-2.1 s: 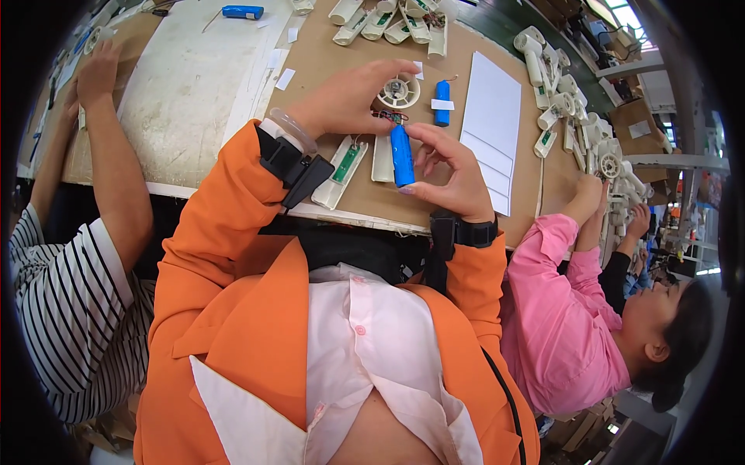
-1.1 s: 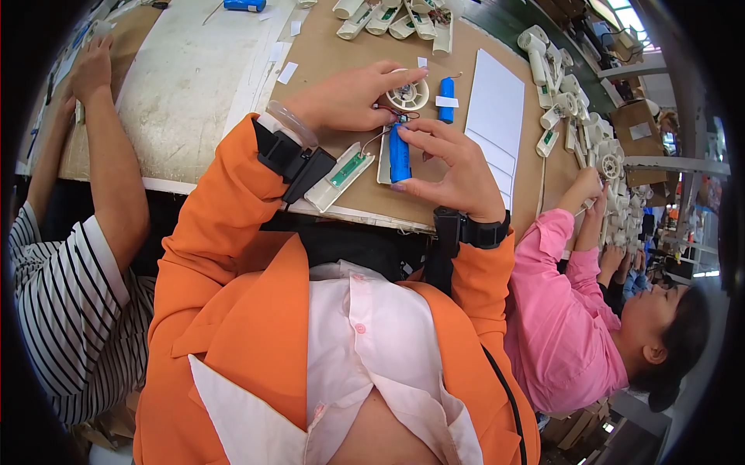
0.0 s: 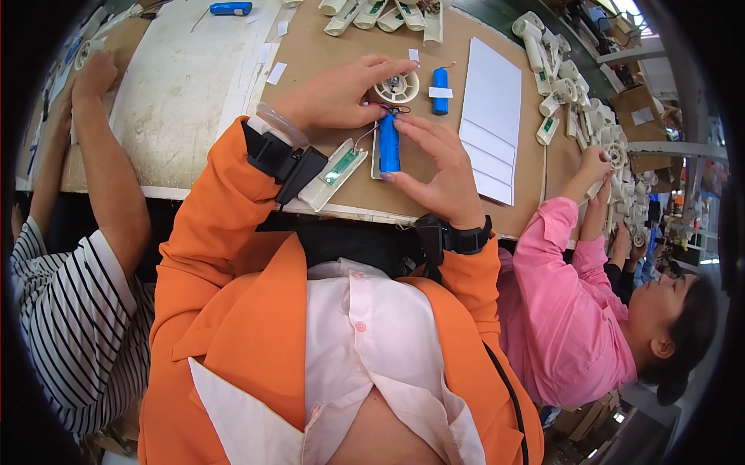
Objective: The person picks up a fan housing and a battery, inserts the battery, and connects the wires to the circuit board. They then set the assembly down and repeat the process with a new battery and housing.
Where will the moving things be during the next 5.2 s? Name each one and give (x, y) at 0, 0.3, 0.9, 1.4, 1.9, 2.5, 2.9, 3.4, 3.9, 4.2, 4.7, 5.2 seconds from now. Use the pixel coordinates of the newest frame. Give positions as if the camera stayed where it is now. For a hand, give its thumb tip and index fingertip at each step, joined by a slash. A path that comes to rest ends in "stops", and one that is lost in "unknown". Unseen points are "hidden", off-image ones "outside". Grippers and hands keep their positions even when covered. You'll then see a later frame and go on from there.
white sheet of adhesive pads: (490, 119) (490, 119) (490, 119) (490, 119) (490, 119) (490, 119) (490, 119) (486, 116) (497, 114) (531, 100) (539, 55) outside
left hand: (377, 105)/(416, 65) (376, 105)/(415, 65) (386, 125)/(414, 65) (390, 125)/(410, 62) (391, 120)/(408, 64) (377, 124)/(400, 59) (381, 128)/(400, 53) (383, 134)/(394, 49) (382, 133)/(392, 46) (392, 107)/(395, 44) (412, 78)/(419, 19) (295, 14)/outside
right hand: (392, 175)/(398, 123) (383, 178)/(397, 121) (375, 179)/(395, 135) (379, 172)/(397, 140) (379, 145)/(394, 132) (390, 142)/(392, 131) (389, 144)/(391, 133) (472, 143)/(517, 129) (508, 132)/(535, 125) (536, 132)/(553, 123) (542, 114)/(572, 101) (500, 102)/(529, 80)

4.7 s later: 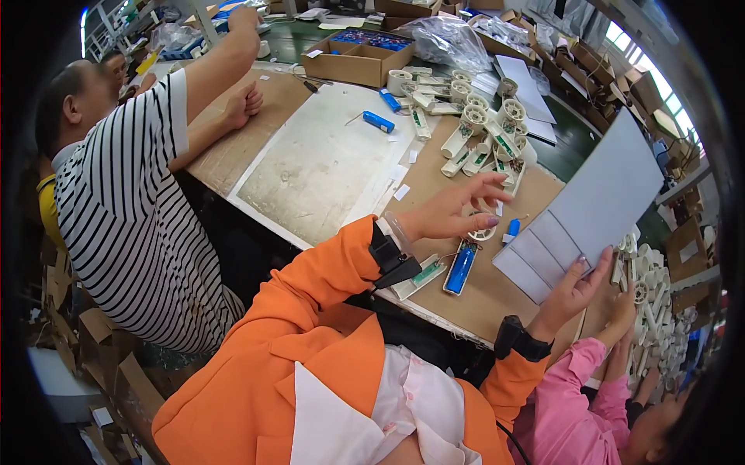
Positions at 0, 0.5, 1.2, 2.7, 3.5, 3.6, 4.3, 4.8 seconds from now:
white sheet of adhesive pads: (582, 212) (500, 126) (334, 137) (321, 131) (350, 163) stops
left hand: (493, 224)/(507, 179) (429, 155)/(436, 125) (347, 167)/(324, 139) (343, 146)/(343, 134) (482, 231)/(500, 192) (482, 233)/(501, 199) (488, 207)/(502, 202) (484, 225)/(504, 209)
right hand: (582, 260)/(608, 248) (551, 250)/(575, 232) (537, 247)/(550, 232) (517, 245)/(526, 231) (492, 257)/(493, 248) (487, 257)/(489, 249) (460, 241)/(461, 230) (481, 266)/(485, 258)

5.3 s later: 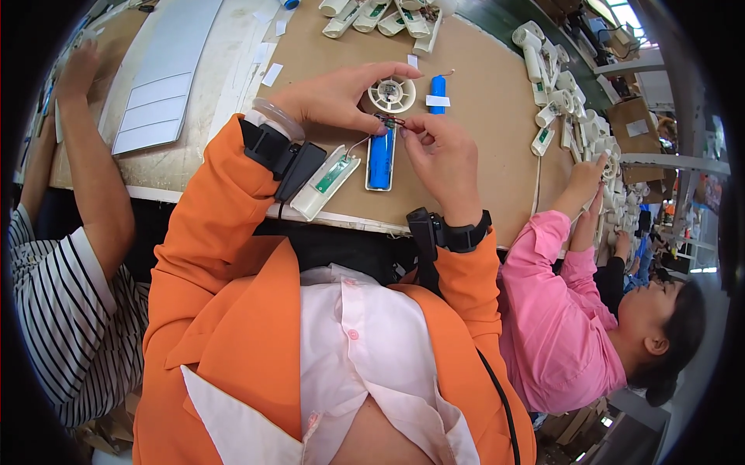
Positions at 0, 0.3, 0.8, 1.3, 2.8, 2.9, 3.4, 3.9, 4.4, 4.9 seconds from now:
white fan housing with round head: (387, 120) (388, 121) (388, 122) (389, 122) (392, 124) (392, 123) (390, 123) (389, 125) (385, 121) (363, 123)
left hand: (386, 127)/(418, 78) (382, 121)/(418, 77) (380, 119)/(419, 78) (380, 119)/(418, 80) (380, 121)/(421, 77) (379, 120)/(421, 77) (371, 118)/(418, 77) (366, 116)/(419, 79) (370, 119)/(419, 74) (386, 128)/(403, 57)
right hand: (411, 131)/(410, 122) (409, 131)/(411, 123) (410, 129)/(408, 123) (407, 130)/(404, 129) (405, 130)/(407, 125) (405, 130)/(406, 124) (412, 129)/(411, 124) (406, 131)/(407, 125) (408, 133)/(407, 123) (431, 124)/(433, 114)

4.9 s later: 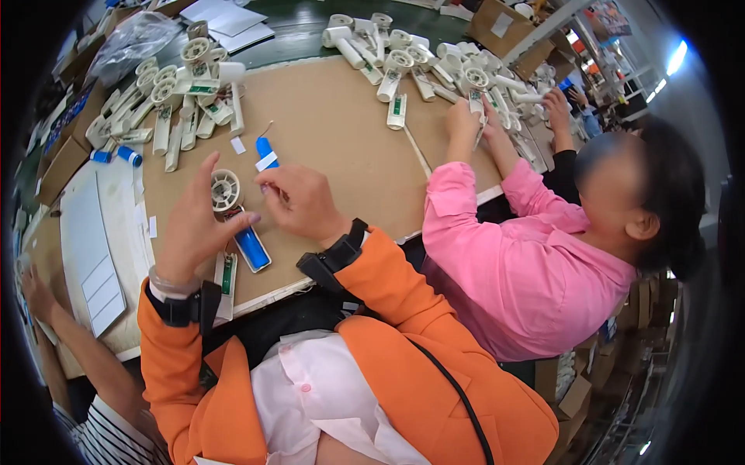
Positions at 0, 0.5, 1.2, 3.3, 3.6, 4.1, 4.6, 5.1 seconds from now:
blue cylindrical battery: (251, 246) (194, 268) (158, 256) (146, 271) (146, 271) (146, 271) (127, 247) (130, 248)
white fan housing with round head: (235, 216) (189, 223) (162, 221) (164, 215) (164, 215) (164, 215) (135, 220) (126, 222)
blue battery with white adhesive strip: (267, 156) (267, 156) (267, 156) (270, 165) (269, 167) (276, 168) stops
left hand: (242, 213)/(218, 153) (193, 223)/(189, 173) (150, 215)/(129, 189) (75, 213)/(77, 205) (110, 210)/(107, 194) (175, 173)/(164, 148) (147, 195)/(132, 169) (190, 179)/(182, 180)
right hand: (269, 187)/(261, 180) (267, 189)/(260, 185) (274, 187)/(266, 182) (280, 174)/(286, 163) (278, 180)/(284, 165) stops

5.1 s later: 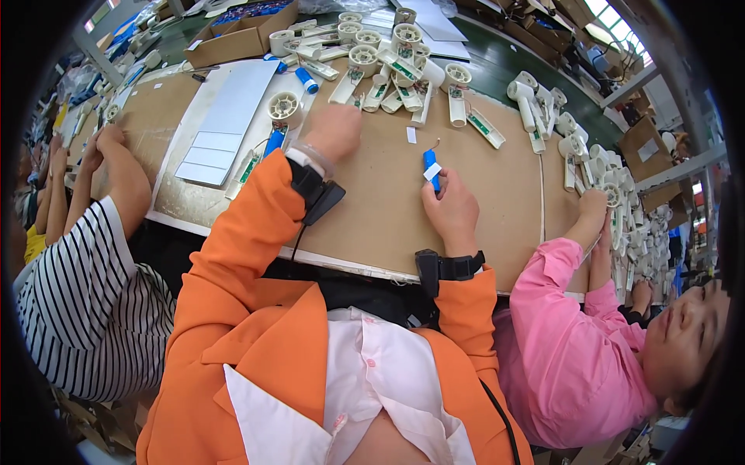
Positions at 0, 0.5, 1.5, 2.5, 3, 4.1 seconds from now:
blue battery with white adhesive strip: (432, 170) (432, 171) (433, 153) (426, 157) (422, 167) (422, 169)
white fan housing with round head: (355, 74) (353, 142) (371, 157) (354, 169) stops
white handle cover with green circuit board: hidden (371, 188) (386, 210) stops
blue battery with small white label: (306, 79) (306, 79) (306, 79) (306, 79) (302, 75) (359, 87)
left hand: (351, 134)/(342, 129) (371, 191)/(359, 181) (395, 152)/(378, 112) (398, 135)/(398, 113) (328, 90)/(328, 86) (351, 105)/(351, 100)
right hand: (427, 185)/(438, 175) (431, 183)/(443, 171) (432, 173)/(436, 172) (433, 172)/(440, 160) (431, 175)/(440, 166) (425, 177)/(445, 171)

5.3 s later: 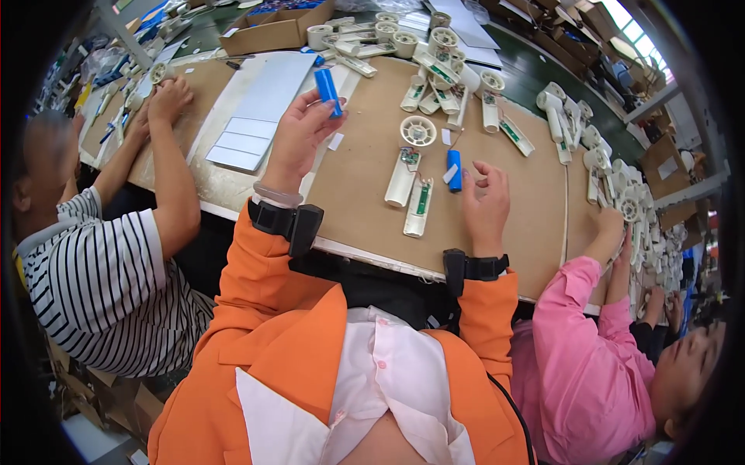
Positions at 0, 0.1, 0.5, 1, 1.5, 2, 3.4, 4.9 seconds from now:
blue battery with small white label: (328, 94) (370, 96) (434, 130) (432, 138) (435, 148) (434, 147) (433, 145) (438, 142)
left hand: (331, 103)/(332, 90) (364, 107)/(366, 90) (431, 140)/(441, 122) (430, 144)/(438, 128) (434, 156)/(439, 134) (431, 155)/(438, 128) unknown
right hand: (467, 174)/(476, 164) (468, 173)/(477, 163) (444, 163)/(454, 147) (446, 170)/(456, 156) (443, 172)/(450, 162) (445, 169)/(445, 159) (445, 167)/(441, 155) (460, 168)/(459, 161)

